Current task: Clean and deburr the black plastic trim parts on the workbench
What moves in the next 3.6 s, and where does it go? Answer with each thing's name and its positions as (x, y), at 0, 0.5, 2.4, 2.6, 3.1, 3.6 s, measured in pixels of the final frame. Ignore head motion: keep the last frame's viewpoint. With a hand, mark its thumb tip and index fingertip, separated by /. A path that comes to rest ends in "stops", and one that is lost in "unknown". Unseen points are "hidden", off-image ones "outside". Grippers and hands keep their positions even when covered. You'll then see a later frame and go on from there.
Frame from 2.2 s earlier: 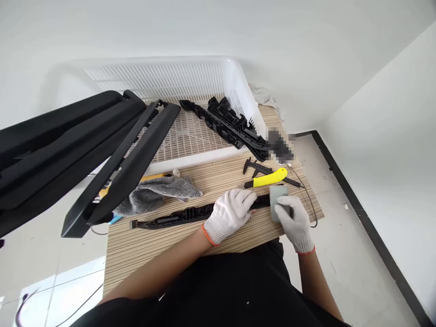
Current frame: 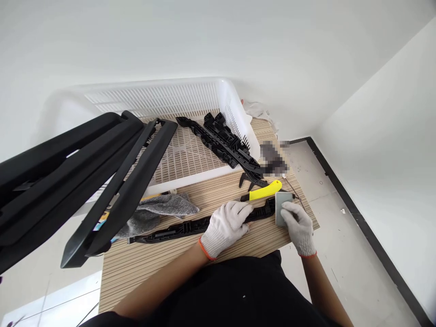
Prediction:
long black plastic trim part: (203, 225) (201, 225) (214, 228) (214, 228) (195, 233) (194, 230)
gray and white sanding sponge: (283, 207) (279, 209) (277, 208) (278, 208) (292, 215) (273, 218)
right hand: (283, 211)/(283, 207) (281, 210)/(281, 206) (277, 211)/(275, 204) (277, 211)/(277, 203) (287, 218)/(284, 212) (276, 208)/(277, 210)

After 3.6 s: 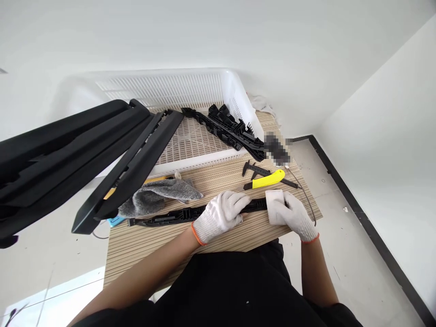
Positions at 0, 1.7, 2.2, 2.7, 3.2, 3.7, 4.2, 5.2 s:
long black plastic trim part: (198, 213) (231, 207) (231, 207) (231, 207) (204, 212) stops
gray and white sanding sponge: (275, 206) (285, 188) (286, 185) (291, 188) (287, 195) (292, 194) (286, 203) (279, 198)
left hand: (241, 210)/(247, 201) (265, 189)/(262, 172) unknown
right hand: (278, 195)/(280, 198) (285, 197)/(283, 187) (286, 192)/(285, 181) (299, 197)/(291, 191) (280, 199)/(285, 193) (286, 195)/(286, 187) (286, 201)/(287, 184) (274, 190)/(282, 177)

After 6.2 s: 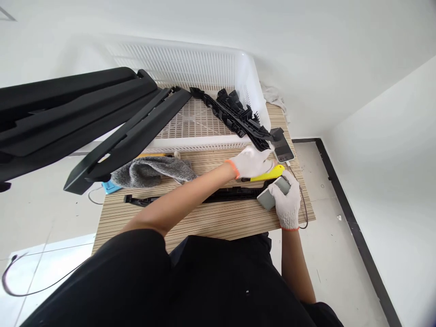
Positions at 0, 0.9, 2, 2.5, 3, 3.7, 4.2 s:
long black plastic trim part: (215, 197) (206, 200) (209, 202) (209, 202) (209, 202) (204, 200) (200, 196)
gray and white sanding sponge: (272, 193) (235, 190) (224, 204) (227, 204) (224, 203) (297, 196) (293, 203)
right hand: (273, 185)/(284, 173) (245, 195)/(235, 183) (227, 195)/(244, 202) (226, 196)/(242, 204) (226, 195)/(244, 203) (298, 198)/(300, 189) (298, 204)/(296, 200)

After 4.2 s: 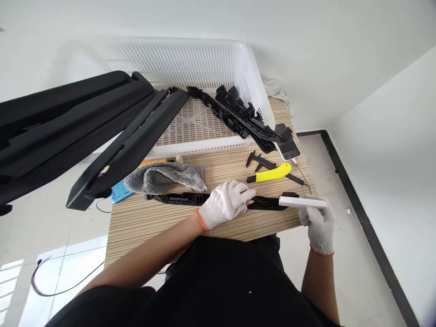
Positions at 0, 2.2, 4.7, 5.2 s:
long black plastic trim part: (206, 200) (227, 194) (227, 194) (206, 198)
gray and white sanding sponge: (302, 203) (291, 188) (289, 193) (288, 190)
right hand: (307, 204)/(305, 199) (297, 183)/(301, 191) (295, 186)/(301, 195) (289, 186)/(297, 178)

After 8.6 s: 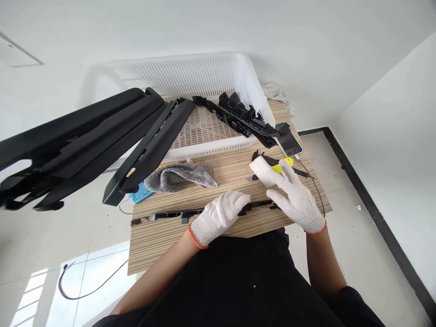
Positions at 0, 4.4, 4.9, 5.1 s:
long black plastic trim part: (201, 213) (230, 185) (215, 191) (193, 200)
orange-yellow handled deburring tool: (166, 165) (142, 230) (149, 225) (117, 243)
left hand: (235, 205)/(247, 202) (146, 248)/(141, 231) (153, 242)/(149, 227) unknown
right hand: (271, 190)/(267, 172) (272, 198)/(274, 186) (256, 202)/(256, 192) (236, 209)/(238, 197)

